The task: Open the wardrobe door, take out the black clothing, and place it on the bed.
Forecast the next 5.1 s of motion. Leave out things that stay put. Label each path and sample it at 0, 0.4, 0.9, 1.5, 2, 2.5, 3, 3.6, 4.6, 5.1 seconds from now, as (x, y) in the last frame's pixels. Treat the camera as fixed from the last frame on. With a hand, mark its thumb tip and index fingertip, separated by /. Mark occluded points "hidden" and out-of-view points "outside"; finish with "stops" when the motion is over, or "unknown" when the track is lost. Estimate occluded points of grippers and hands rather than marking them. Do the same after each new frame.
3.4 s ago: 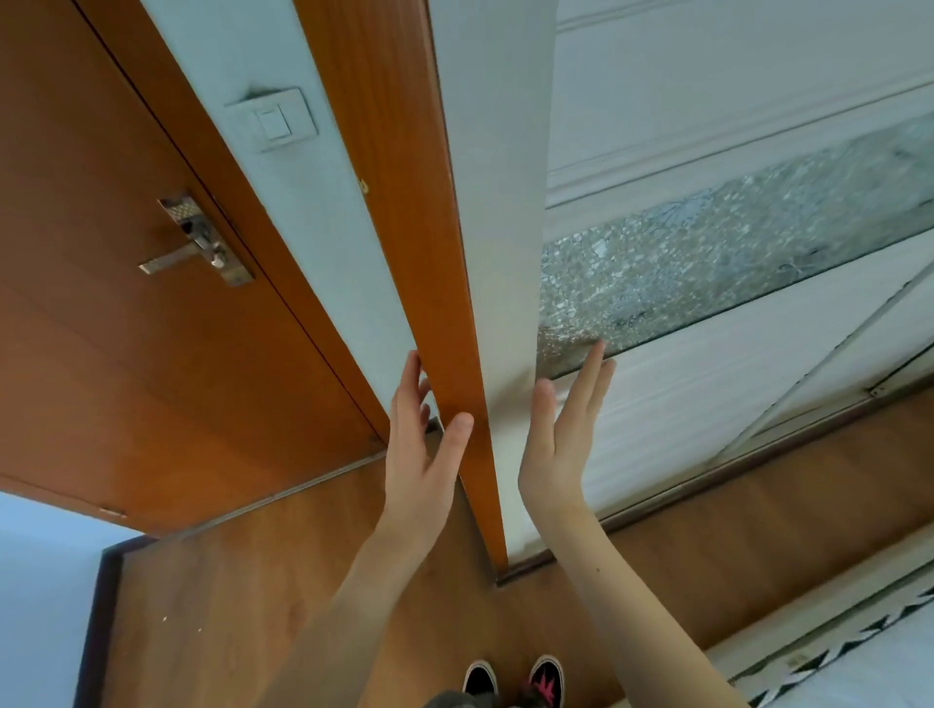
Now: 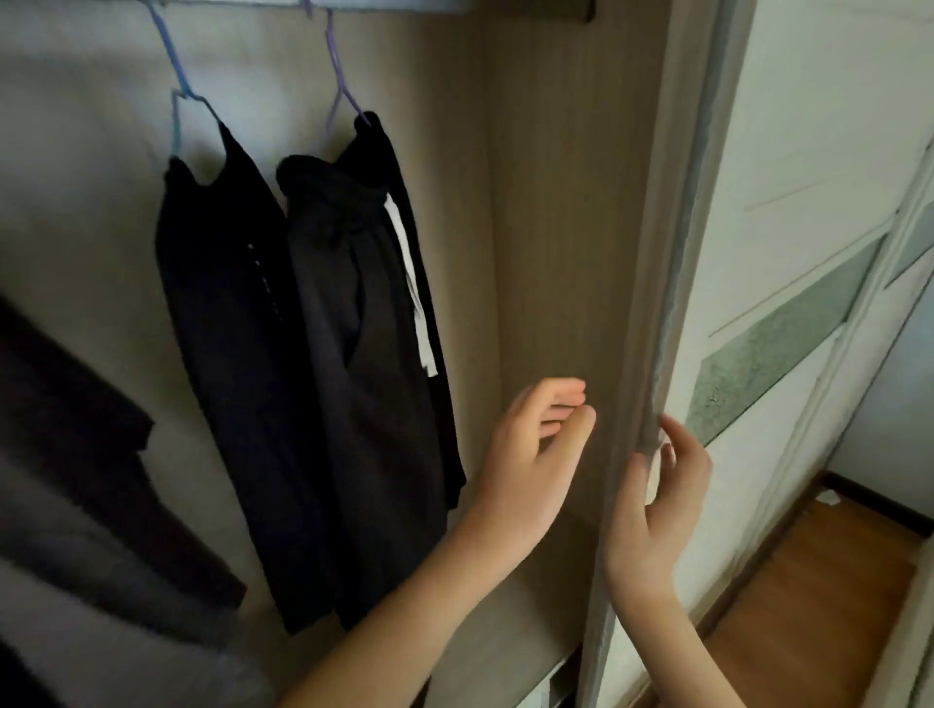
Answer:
white sliding wardrobe door: (759, 343) (680, 254) stops
black Li-Ning T-shirt on blue hanger: (248, 380) (248, 380) (253, 364) (247, 304) (287, 482) (272, 693) outside hidden hidden hidden
black drawstring pants on purple hanger: (372, 380) (372, 380) (395, 334) (418, 296) (468, 418) (484, 591) hidden hidden hidden hidden
left hand: (589, 408)/(594, 387) (79, 7)/outside (170, 94)/(190, 86) (144, 35)/(179, 39) (222, 292)/(248, 295) (202, 524)/(220, 544) unknown
right hand: (646, 446)/(667, 408) (350, 123)/(338, 125) (340, 121)/(330, 110) (337, 113)/(328, 114) (416, 270)/(396, 270) (450, 449)/(414, 464) unknown

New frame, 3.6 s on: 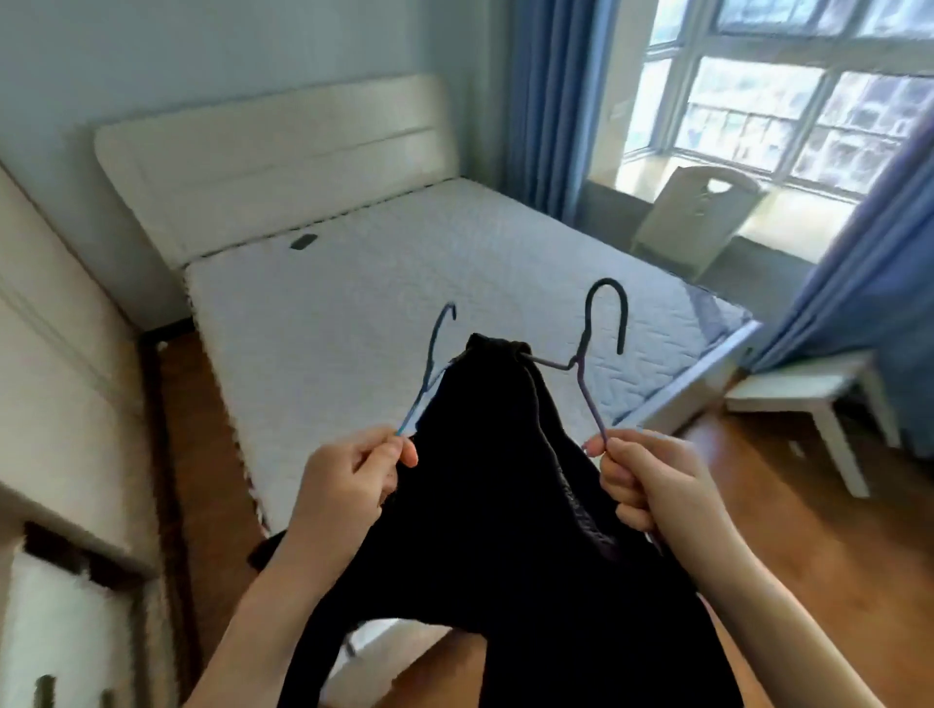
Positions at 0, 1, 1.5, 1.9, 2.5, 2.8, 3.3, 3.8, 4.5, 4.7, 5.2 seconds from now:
black Li-Ning T-shirt on blue hanger: (394, 547) (761, 339) (769, 283) (704, 270) (639, 294) (602, 326) (593, 343) (618, 319) (655, 317) stops
black drawstring pants on purple hanger: (569, 562) outside (918, 315) (836, 288) (705, 270) (688, 273) (661, 295) (693, 273) (818, 295) (838, 305) (783, 340)
left hand: (392, 438)/(411, 472) (813, 215)/(824, 227) (794, 199)/(799, 210) (705, 182)/(712, 188) (607, 210)/(610, 217) (573, 249)/(575, 256) (564, 280)/(565, 281) (588, 245)/(586, 248) (708, 320)/(710, 325) (706, 337)/(716, 336) (640, 382)/(644, 385)
right hand: (606, 444)/(591, 457) outside outside (871, 211)/(864, 207) (711, 209)/(705, 206) (643, 240)/(639, 237) (617, 265)/(612, 265) (663, 239)/(658, 238) (864, 231)/(861, 224) (876, 229)/(884, 227) (809, 261)/(806, 257)

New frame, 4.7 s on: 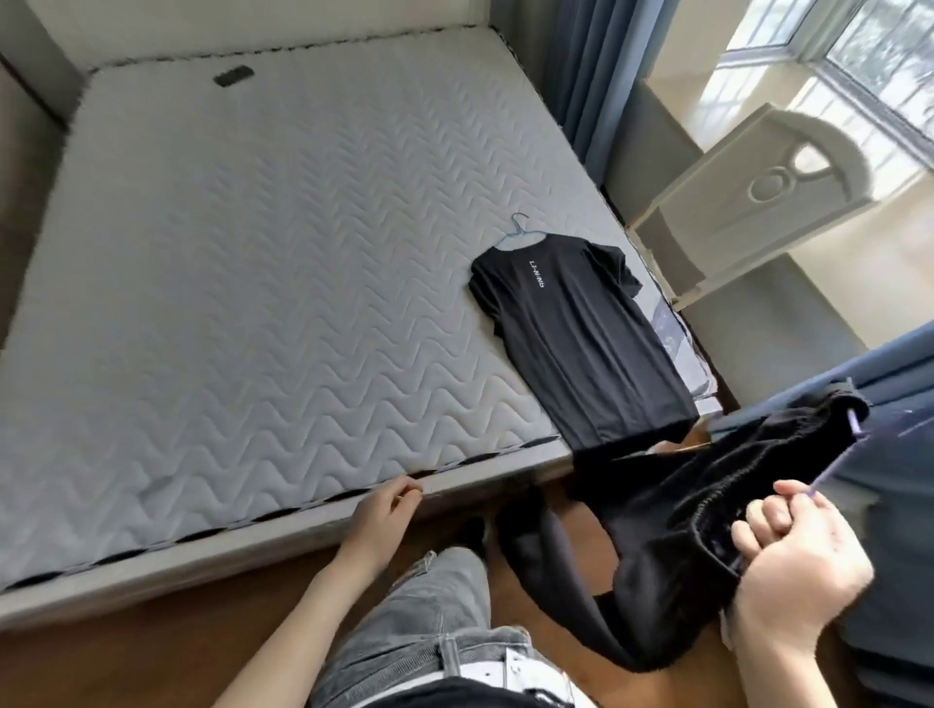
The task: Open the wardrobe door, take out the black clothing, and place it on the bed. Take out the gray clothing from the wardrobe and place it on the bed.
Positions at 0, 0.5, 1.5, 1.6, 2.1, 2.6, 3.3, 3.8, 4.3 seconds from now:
black drawstring pants on purple hanger: (679, 533) (498, 572) (387, 367) (384, 373) (374, 343) (383, 353) (330, 335) (330, 335) hidden
left hand: (417, 491)/(430, 498) (233, 538)/(247, 540) (279, 332)/(281, 325) (279, 336)/(281, 325) (277, 337)/(279, 326) (278, 339)/(281, 325) (205, 302)/(216, 298) outside outside
right hand: (779, 478)/(788, 492) (525, 514)/(500, 516) (354, 283)/(346, 280) (353, 288)/(346, 288) (360, 246)/(349, 249) (361, 255)/(359, 259) (273, 261)/(260, 261) (68, 471)/(54, 490) outside

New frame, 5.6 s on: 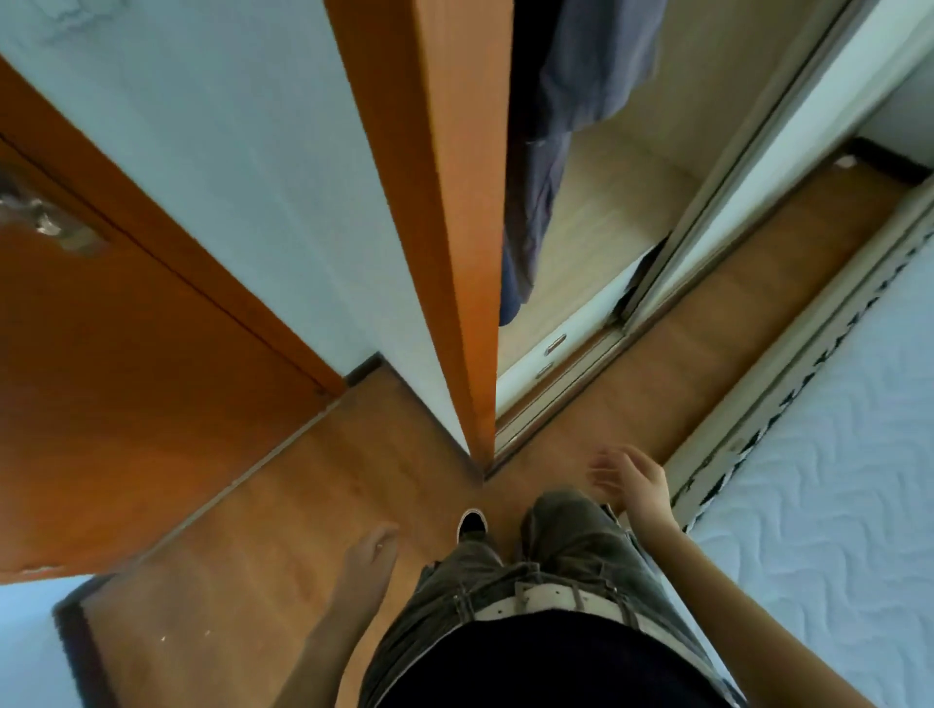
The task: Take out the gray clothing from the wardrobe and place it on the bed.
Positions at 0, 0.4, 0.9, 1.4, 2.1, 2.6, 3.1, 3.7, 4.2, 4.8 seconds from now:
dark printed shorts on purple hanger: (509, 292) (509, 292) (509, 292) (509, 292) outside (292, 52) (481, 279) (686, 274) (880, 352) outside
gray T-shirt on blue hanger: (576, 102) (576, 102) (576, 102) (576, 102) outside outside (678, 179) (839, 398) outside outside
left hand: (398, 533)/(407, 529) (553, 411)/(564, 415) (664, 215)/(662, 223) outside outside outside (595, 40)/(608, 56) (887, 126)/(896, 149) outside outside
right hand: (608, 453)/(594, 456) (738, 433)/(718, 434) (717, 145)/(699, 153) outside outside outside outside outside outside outside

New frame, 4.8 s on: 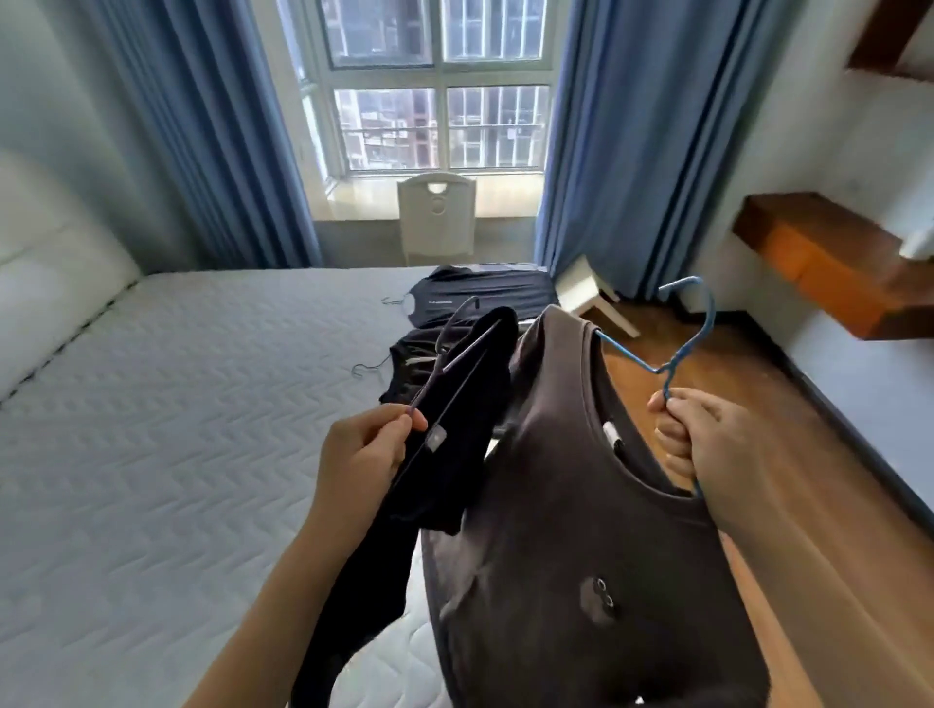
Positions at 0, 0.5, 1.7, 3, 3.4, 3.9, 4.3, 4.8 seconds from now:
dark printed shorts on purple hanger: (416, 489) (559, 456) (336, 530) (243, 592) (239, 589) (231, 585) (175, 584) (175, 584)
gray T-shirt on blue hanger: (584, 547) (742, 598) (547, 549) (457, 536) (449, 538) (449, 531) (483, 554) (483, 554)
left hand: (401, 418)/(424, 433) (578, 355)/(596, 372) (251, 482)/(264, 480) (70, 585)/(80, 590) (62, 589)/(64, 595) (70, 592)/(67, 596) (134, 604)/(149, 591) outside
right hand: (668, 405)/(651, 413) (902, 401)/(877, 404) (420, 485)/(409, 492) (329, 532)/(323, 537) (316, 536)/(313, 545) (313, 532)/(319, 534) (313, 526)/(296, 532) outside

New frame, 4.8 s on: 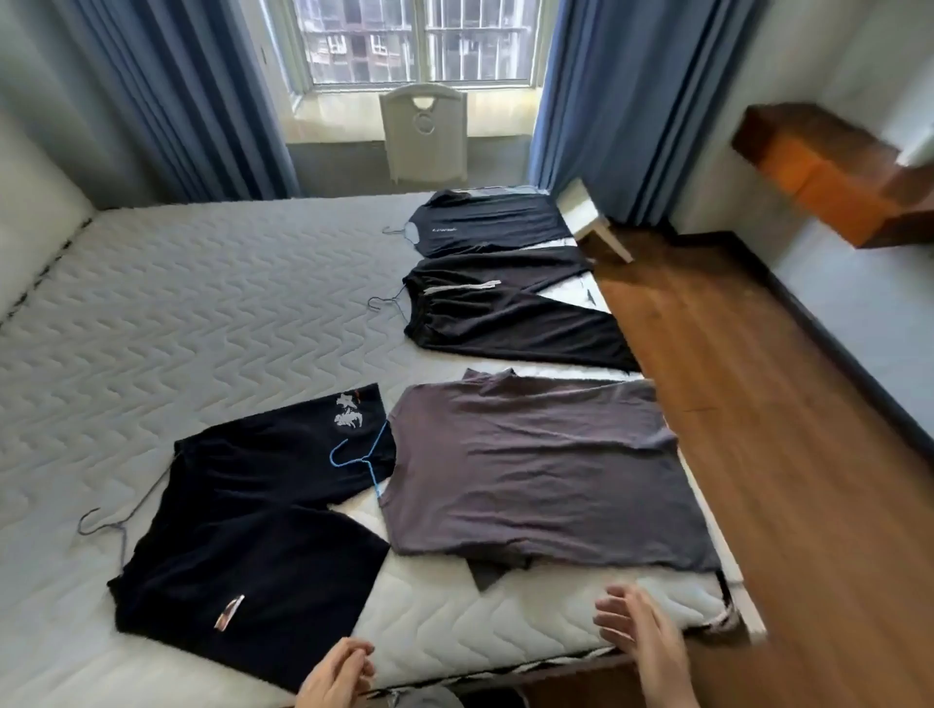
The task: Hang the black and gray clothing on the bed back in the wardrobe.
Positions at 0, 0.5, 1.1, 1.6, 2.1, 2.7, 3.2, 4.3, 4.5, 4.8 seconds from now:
left hand: (358, 661)/(375, 666) (527, 554)/(539, 569) (698, 564)/(714, 578) (817, 471)/(835, 481) (849, 330)/(861, 337) (724, 259)/(733, 258) (665, 182)/(669, 185) (567, 182)/(569, 178) (527, 189)/(530, 190) (466, 240)/(457, 246)
right hand: (630, 594)/(608, 594) outside outside outside outside (808, 212)/(803, 214) (736, 159)/(732, 162) (562, 141)/(562, 142) (511, 156)/(510, 158) (442, 201)/(440, 204)

